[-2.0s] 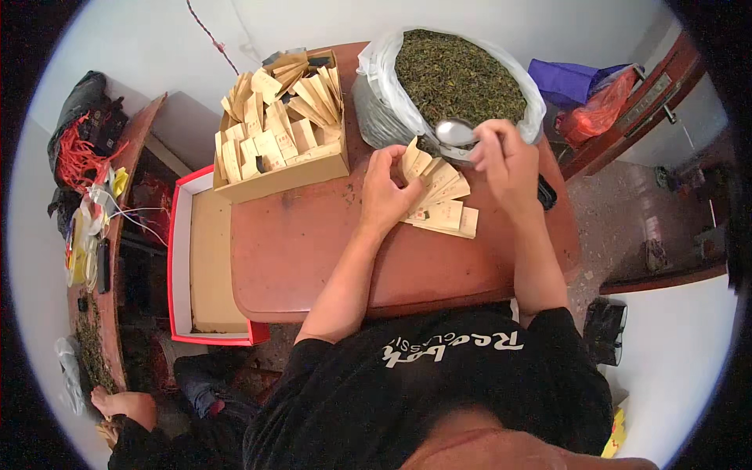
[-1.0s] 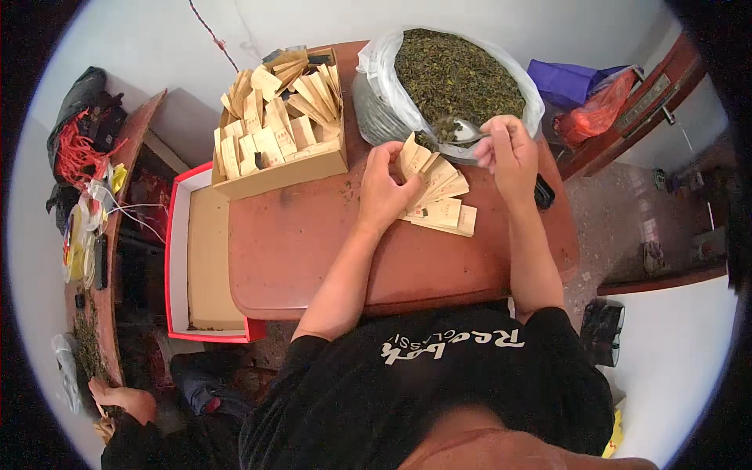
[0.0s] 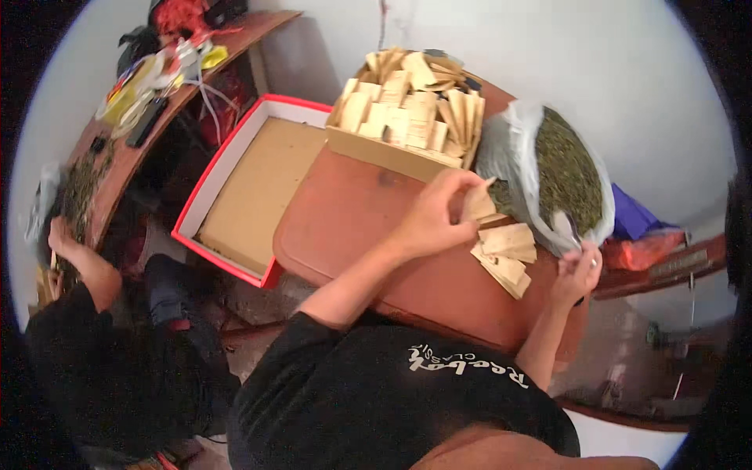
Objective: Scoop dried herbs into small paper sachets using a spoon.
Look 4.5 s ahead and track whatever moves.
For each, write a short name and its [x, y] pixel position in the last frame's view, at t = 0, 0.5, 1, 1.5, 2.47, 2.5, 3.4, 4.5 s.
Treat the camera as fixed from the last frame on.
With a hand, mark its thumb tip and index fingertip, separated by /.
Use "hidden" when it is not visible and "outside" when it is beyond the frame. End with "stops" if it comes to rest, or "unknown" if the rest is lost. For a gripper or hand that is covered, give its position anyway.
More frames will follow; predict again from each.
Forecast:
metal spoon: [568, 231] [597, 250] [595, 254] [595, 253] [555, 232] [554, 232] [540, 247] [542, 235]
kraft paper sachet: [479, 202] [290, 117] [326, 123] [318, 129] hidden hidden hidden hidden
left hand: [473, 218]/[473, 179] [296, 129]/[285, 120] [329, 134]/[317, 122] [308, 134]/[299, 122] [491, 246]/[497, 212] [488, 243]/[495, 210] [499, 240]/[515, 213] [505, 238]/[515, 210]
right hand: [591, 250]/[584, 242] [609, 265]/[602, 257] [606, 270]/[600, 260] [605, 273]/[602, 262] [570, 246]/[563, 239] [568, 246]/[561, 239] [533, 262]/[535, 256] [554, 245]/[548, 244]

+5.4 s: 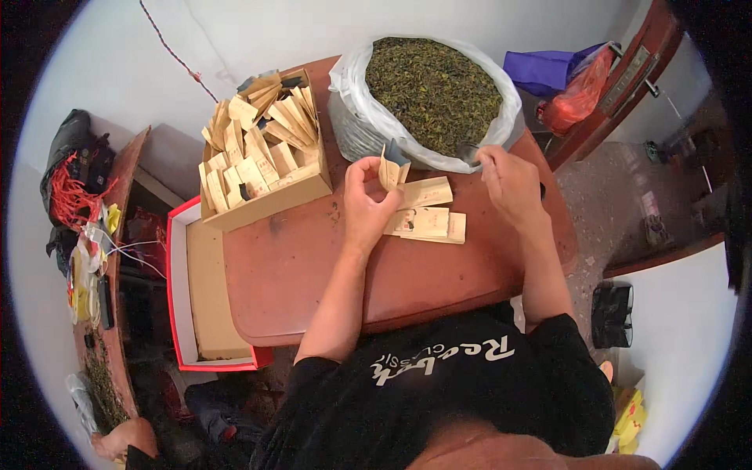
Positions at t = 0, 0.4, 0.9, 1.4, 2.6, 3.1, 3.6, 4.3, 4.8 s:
metal spoon: [474, 159] [412, 143] [416, 146] hidden [459, 141] [416, 155] [468, 143] [463, 133] [416, 157]
kraft paper sachet: [392, 168] [388, 168] [396, 170] [402, 171] [399, 172] [406, 170] stops
right hand: [484, 157]/[480, 152] [432, 155]/[427, 145] [437, 146]/[433, 140] [496, 102]/[501, 113] [480, 120]/[468, 128] [428, 159]/[427, 156] [485, 116]/[484, 132] [486, 115]/[476, 125] [431, 159]/[430, 156]

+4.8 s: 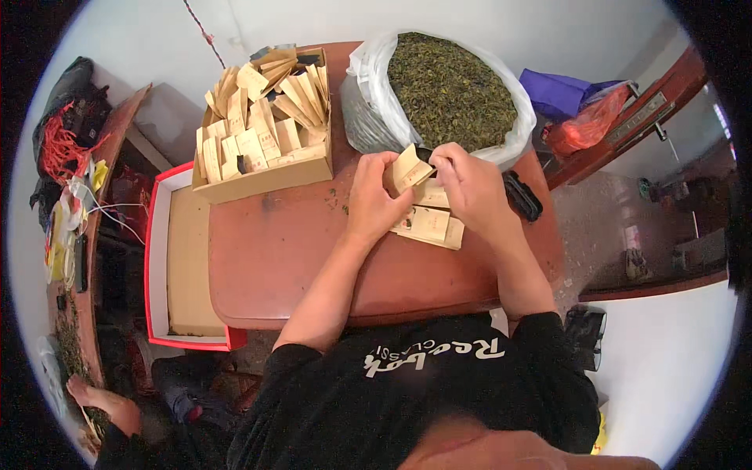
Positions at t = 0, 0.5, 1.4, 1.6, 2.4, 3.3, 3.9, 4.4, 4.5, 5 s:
metal spoon: [427, 155] [464, 155] [452, 150] [436, 158] [478, 137] [534, 146] [534, 149] [510, 145] [503, 146] [467, 155]
kraft paper sachet: [408, 170] [405, 170] [404, 168] [404, 170] [403, 167] [197, 180] [210, 171] hidden hidden hidden
left hand: [407, 186]/[395, 157] [405, 185]/[392, 156] [406, 187]/[393, 157] [407, 186]/[393, 157] [397, 185]/[382, 154] [203, 189]/[191, 187] [212, 183]/[195, 176] [190, 200]/[174, 189] [244, 212]/[231, 192] [401, 236]/[416, 200]
right hand: [442, 159]/[440, 156] [486, 131]/[482, 146] [477, 134]/[467, 143] [447, 151]/[444, 154] [517, 145]/[505, 143] [558, 157]/[545, 151] [559, 162]/[546, 156] [550, 160]/[537, 150] [546, 162]/[531, 153] [516, 157]/[498, 153]

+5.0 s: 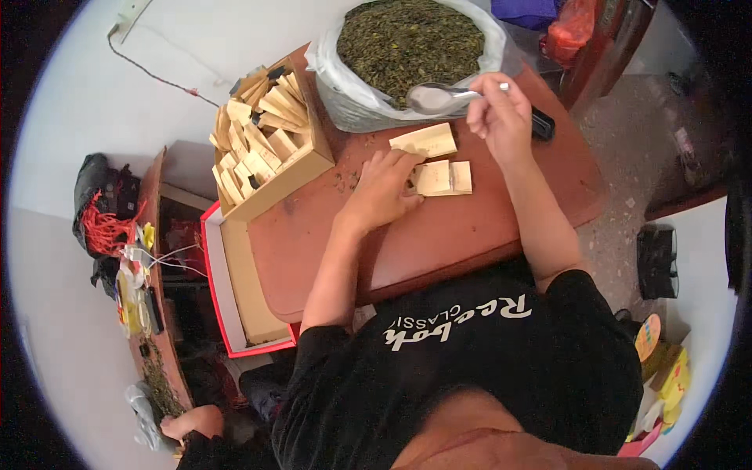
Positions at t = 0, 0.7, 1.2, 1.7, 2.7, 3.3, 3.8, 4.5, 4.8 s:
metal spoon: [442, 98] [426, 119] [418, 130] [416, 138] hidden [431, 89] [407, 112] [389, 121] [400, 110]
kraft paper sachet: [430, 179] [394, 136] [400, 143] [398, 145] [385, 132] stops
left hand: [417, 197]/[419, 159] [398, 154]/[377, 126] [403, 157]/[385, 131] [402, 157]/[384, 133] [393, 146]/[370, 127] [394, 146]/[371, 126] [395, 149]/[375, 126] stops
right hand: [492, 79]/[474, 83] [459, 115]/[448, 116] [442, 130]/[434, 134] [442, 134]/[436, 141] [437, 61]/[435, 75] [453, 61]/[447, 75] [419, 103]/[418, 106] [407, 139]/[403, 131] [426, 102]/[420, 98]

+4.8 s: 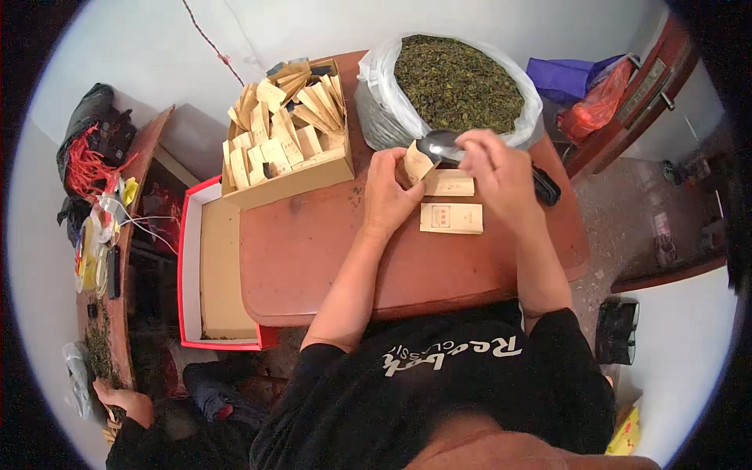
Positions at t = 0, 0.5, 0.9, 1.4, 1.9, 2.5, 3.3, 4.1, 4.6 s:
metal spoon: [444, 145] [491, 128] [486, 132] [480, 137] [438, 150] [456, 145] [475, 140] [439, 150] [493, 138]
right hand: [470, 145]/[463, 140] [497, 111]/[495, 125] [507, 118]/[496, 125] [506, 120]/[495, 128] [457, 160]/[452, 155] [482, 116]/[479, 132] [498, 122]/[487, 130] [459, 162]/[454, 157] [509, 116]/[507, 129]

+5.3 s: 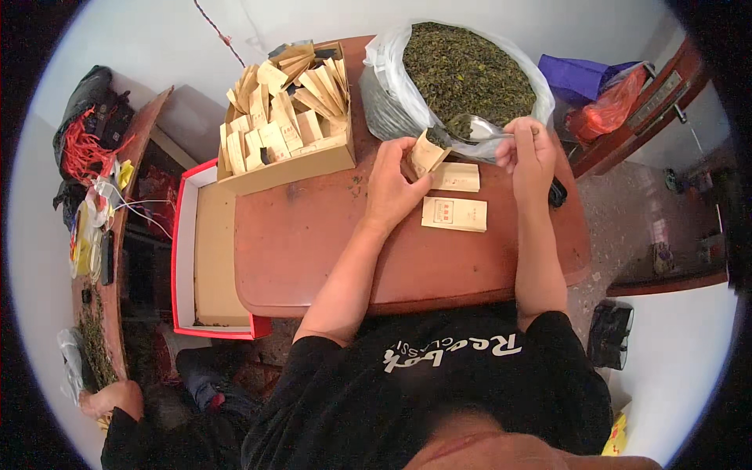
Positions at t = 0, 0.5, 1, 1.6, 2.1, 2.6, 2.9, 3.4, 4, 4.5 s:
metal spoon: [484, 130] [458, 132] [515, 119] [540, 117] [540, 124] [529, 121] [512, 130] [493, 130] [488, 135] [467, 146]
kraft paper sachet: [428, 154] [430, 153] [338, 174] [217, 183] [230, 172] [218, 178] hidden hidden hidden hidden
kraft paper sachet: [455, 177] [455, 177] [455, 177] [455, 177] [455, 177] [455, 177] [455, 177] [454, 175] [417, 164] [424, 161]
left hand: [427, 174]/[414, 143] [429, 172]/[416, 143] [339, 203]/[314, 162] [225, 188]/[213, 185] [230, 175]/[222, 173] [219, 181]/[209, 178] [216, 185]/[204, 174] [437, 183]/[444, 155] [414, 187]/[412, 155] [418, 181]/[411, 148]
right hand: [521, 122]/[507, 127] [478, 148]/[478, 143] [555, 130]/[544, 126] [574, 136]/[562, 132] [574, 137]/[560, 134] [571, 140]/[558, 133] [559, 144]/[544, 138] [540, 139]/[523, 136] [523, 143]/[509, 140] [500, 156]/[488, 153]

